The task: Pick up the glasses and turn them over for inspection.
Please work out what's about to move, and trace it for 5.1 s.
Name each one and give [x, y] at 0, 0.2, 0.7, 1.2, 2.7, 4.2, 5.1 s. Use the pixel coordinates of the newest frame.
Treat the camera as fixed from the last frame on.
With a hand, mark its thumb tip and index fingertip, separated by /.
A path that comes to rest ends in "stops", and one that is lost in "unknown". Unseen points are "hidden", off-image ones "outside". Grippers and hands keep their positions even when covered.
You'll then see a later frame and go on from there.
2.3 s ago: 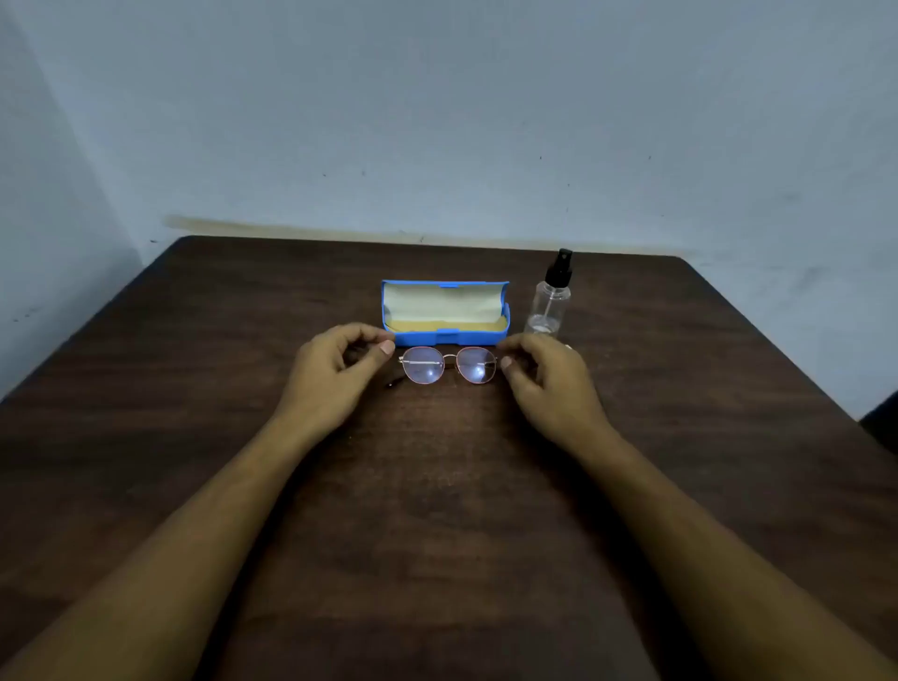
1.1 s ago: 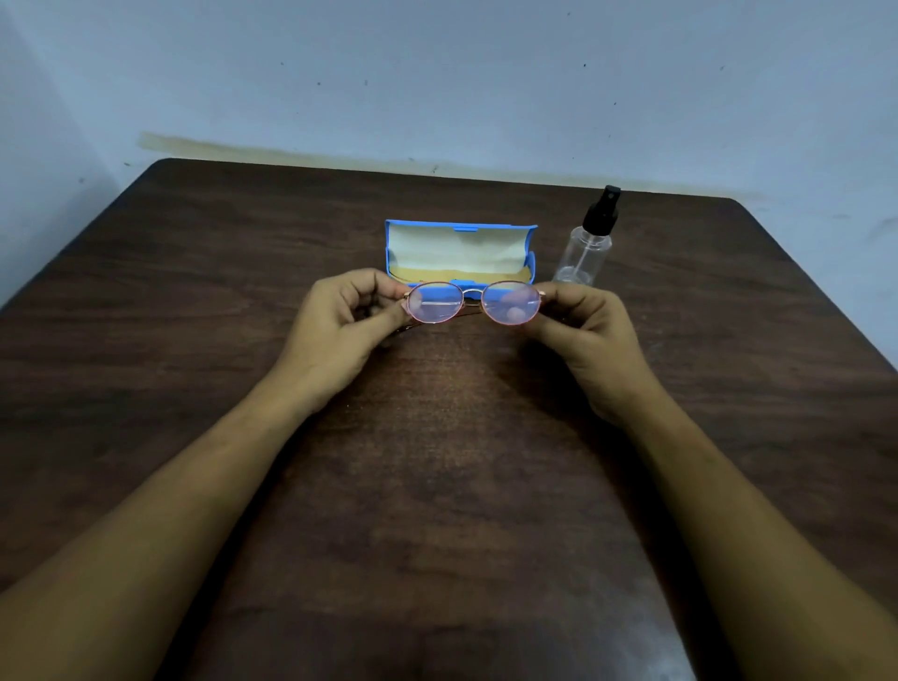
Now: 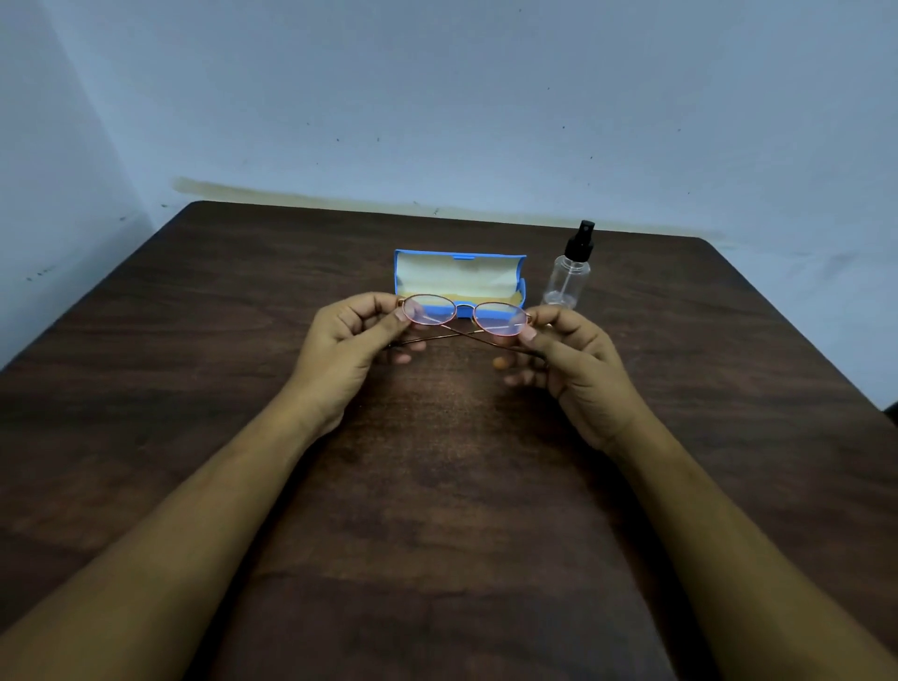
round wire-frame glasses: [464, 312] [472, 310] [479, 308] [484, 303] [474, 299] [446, 346] [448, 336]
left hand: [411, 308]/[420, 312] [413, 315]/[426, 315] [423, 320]/[433, 329] [427, 322]/[439, 333] [418, 312]/[436, 323] [376, 325]/[368, 307] [385, 335]/[391, 331]
right hand: [524, 330]/[520, 320] [531, 324]/[529, 314] [533, 315]/[529, 313] [533, 315]/[523, 314] [534, 320]/[517, 313] [514, 332]/[520, 313] [598, 263]/[621, 245]

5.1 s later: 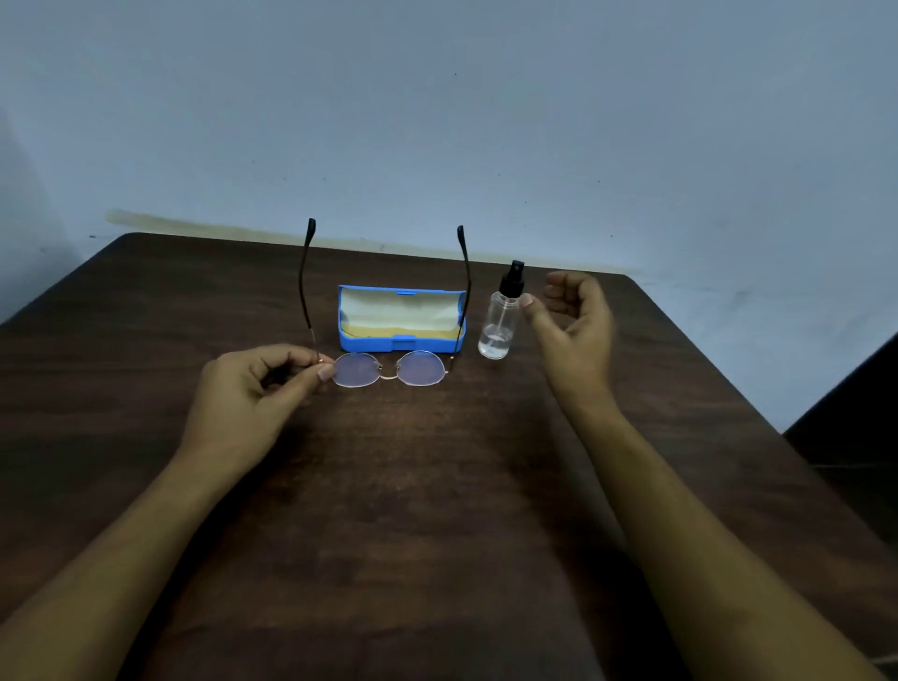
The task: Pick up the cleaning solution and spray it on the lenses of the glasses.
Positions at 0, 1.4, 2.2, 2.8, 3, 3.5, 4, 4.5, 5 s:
round wire-frame glasses: [389, 369] [382, 367] [382, 365] [376, 346] [374, 345] [372, 343] [371, 343] [362, 336] [362, 298]
clear spray bottle with black nozzle: [502, 313] [484, 374] [447, 389] [417, 380] [413, 378] [415, 375] [425, 368] [468, 367] [462, 352]
left hand: [325, 370]/[331, 365] [326, 370]/[329, 366] [326, 367]/[330, 364] [315, 354]/[318, 347] [312, 352]/[315, 345] [313, 351]/[315, 345] [313, 351]/[316, 344] [306, 346]/[306, 339] [314, 345]/[324, 346]
right hand: [527, 299]/[547, 283] [476, 327]/[469, 284] [432, 369]/[433, 312] [391, 382]/[389, 310] [387, 381]/[382, 314] [394, 378]/[388, 320] [407, 367]/[401, 303] [452, 366]/[450, 309] [437, 347]/[454, 283]

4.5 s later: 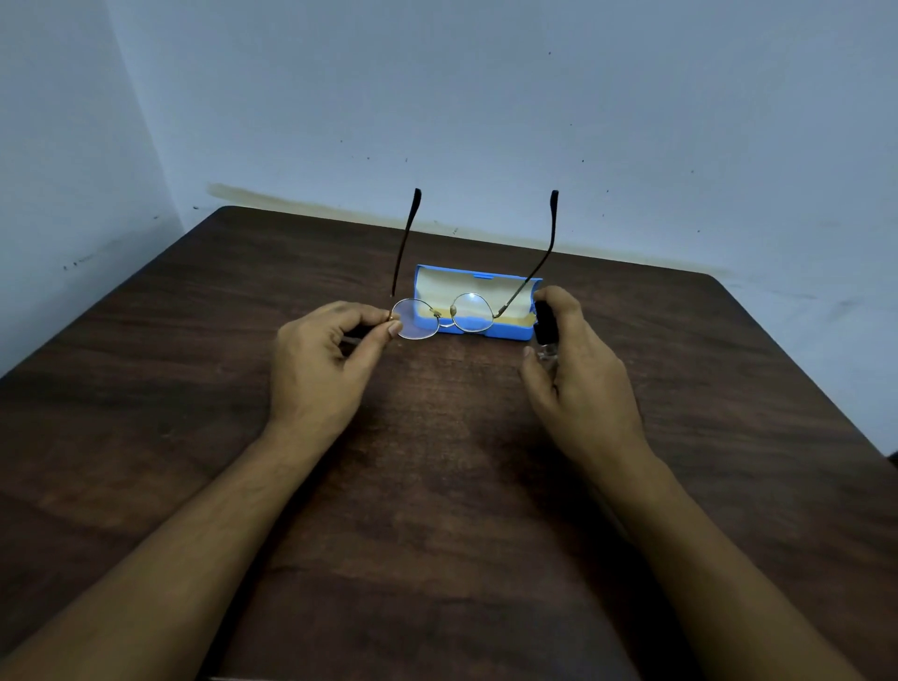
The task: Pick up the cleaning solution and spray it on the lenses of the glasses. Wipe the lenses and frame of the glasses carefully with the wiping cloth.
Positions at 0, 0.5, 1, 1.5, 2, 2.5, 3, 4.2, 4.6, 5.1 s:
round wire-frame glasses: [445, 317] [449, 280] [412, 315] [408, 311] [399, 307] [449, 280] [429, 311] [411, 318] [413, 316] [443, 332]
clear spray bottle with black nozzle: [549, 357] [548, 341] [509, 343] [502, 352] [485, 375] [628, 319] [620, 319] [627, 311] stops
yellow wiping cloth: [474, 316] [474, 316] [474, 316] [474, 316] [474, 316] [474, 316] [474, 316] [448, 308] [459, 277] [517, 299]
left hand: [391, 322]/[392, 315] [400, 322]/[409, 324] [380, 375]/[390, 371] [381, 370]/[392, 366] [371, 364]/[379, 362] [396, 295]/[399, 296] [375, 322]/[375, 318] [354, 305]/[356, 300] [356, 306]/[359, 300] [381, 323]/[388, 319]
right hand: [532, 354]/[536, 297] [522, 333]/[547, 269] [481, 337]/[501, 269] [474, 349]/[491, 281] [463, 373]/[479, 301] [604, 300]/[634, 272] [593, 314]/[627, 276] [454, 332]/[464, 335] [493, 292]/[484, 290] [533, 272]/[527, 276]

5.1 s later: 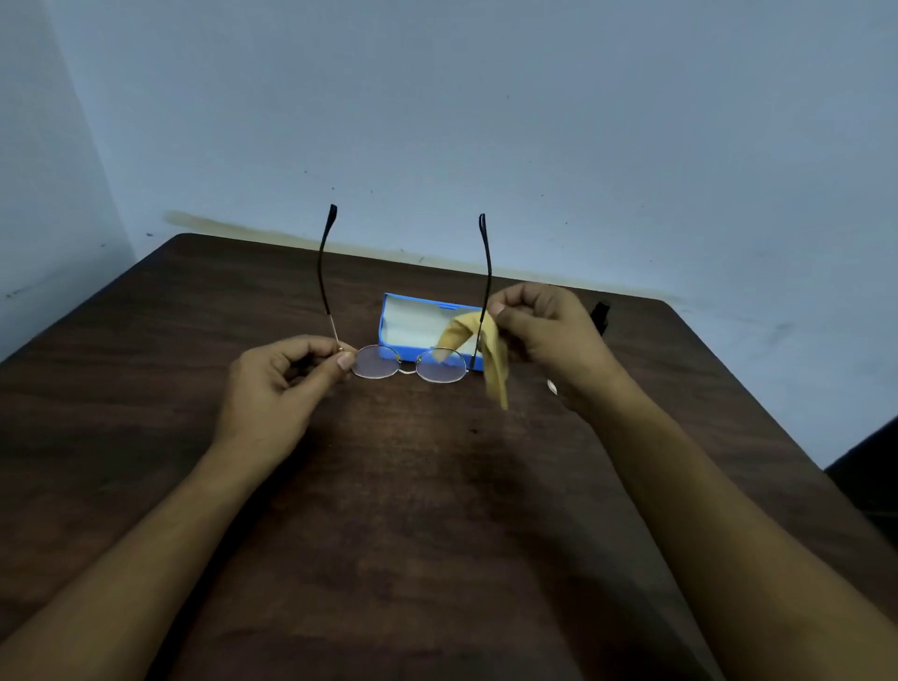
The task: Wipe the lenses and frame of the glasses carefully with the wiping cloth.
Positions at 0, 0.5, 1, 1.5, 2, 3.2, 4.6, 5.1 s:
round wire-frame glasses: [408, 365] [449, 393] [484, 411] [467, 416] [465, 421] [467, 425] [455, 424] [449, 422]
yellow wiping cloth: [477, 341] [477, 352] [475, 374] [469, 364] [450, 386] [437, 394] [446, 384] [438, 381]
left hand: [345, 357]/[351, 353] [386, 376]/[396, 375] [428, 370]/[435, 369] [414, 374]/[419, 373] [415, 377]/[420, 372] [429, 368]/[435, 359] [422, 371]/[423, 363] [417, 368]/[420, 357]
right hand: [496, 305]/[490, 309] [486, 342]/[480, 324] [480, 355]/[472, 332] [483, 353]/[464, 333] [453, 380]/[453, 368] [443, 385]/[421, 388] [435, 397]/[417, 377] [432, 386]/[423, 382]

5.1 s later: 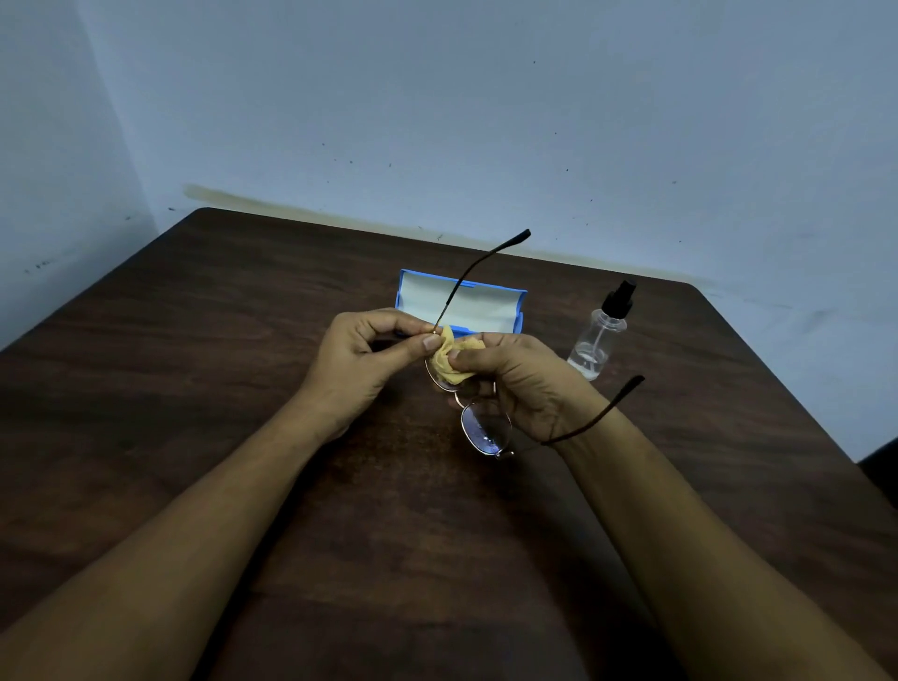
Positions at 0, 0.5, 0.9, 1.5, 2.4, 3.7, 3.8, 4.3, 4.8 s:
round wire-frame glasses: [464, 397] [469, 372] [456, 377] [454, 388] [452, 394] stops
yellow wiping cloth: [455, 355] [479, 332] [458, 340] [454, 345] [442, 367] [439, 363] [452, 355] [453, 367] [435, 368]
left hand: [433, 343]/[437, 331] [440, 349]/[443, 350] [454, 376]/[450, 388] [456, 388]/[443, 397] [445, 400]/[441, 399] [441, 397]/[444, 391] [439, 394]/[438, 393] stops
right hand: [448, 361]/[439, 357] [470, 333]/[468, 325] [450, 350]/[449, 330] [450, 345]/[453, 328] [442, 367]/[452, 343] [445, 354]/[456, 337] [455, 348]/[466, 332] [462, 355]/[470, 343] [433, 359]/[446, 339]

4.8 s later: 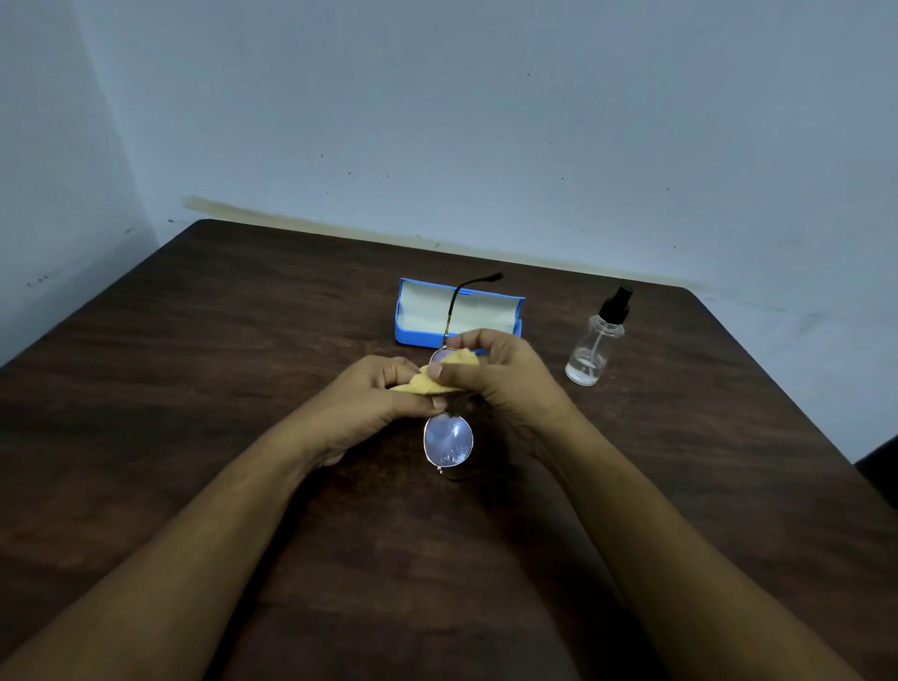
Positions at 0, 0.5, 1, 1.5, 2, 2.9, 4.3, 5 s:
round wire-frame glasses: [449, 404] [451, 405] [448, 404] [443, 394] [446, 398] [441, 385] [455, 333] [448, 345]
yellow wiping cloth: [436, 376] [440, 373] [442, 377] [442, 358] [436, 366] [471, 354] [494, 378] [532, 364]
left hand: [445, 408]/[441, 407] [446, 408]/[441, 403] [443, 407]/[441, 403] [439, 398]/[441, 393] [440, 400]/[443, 395] [440, 389]/[443, 394] [446, 337]/[453, 344] [441, 351]/[452, 357]
right hand: [434, 368]/[447, 348] [450, 354]/[455, 342] [436, 369]/[453, 359] [466, 351]/[477, 321] [475, 357]/[469, 356] [493, 344]/[499, 325] [505, 349]/[504, 363] [519, 328]/[530, 344]

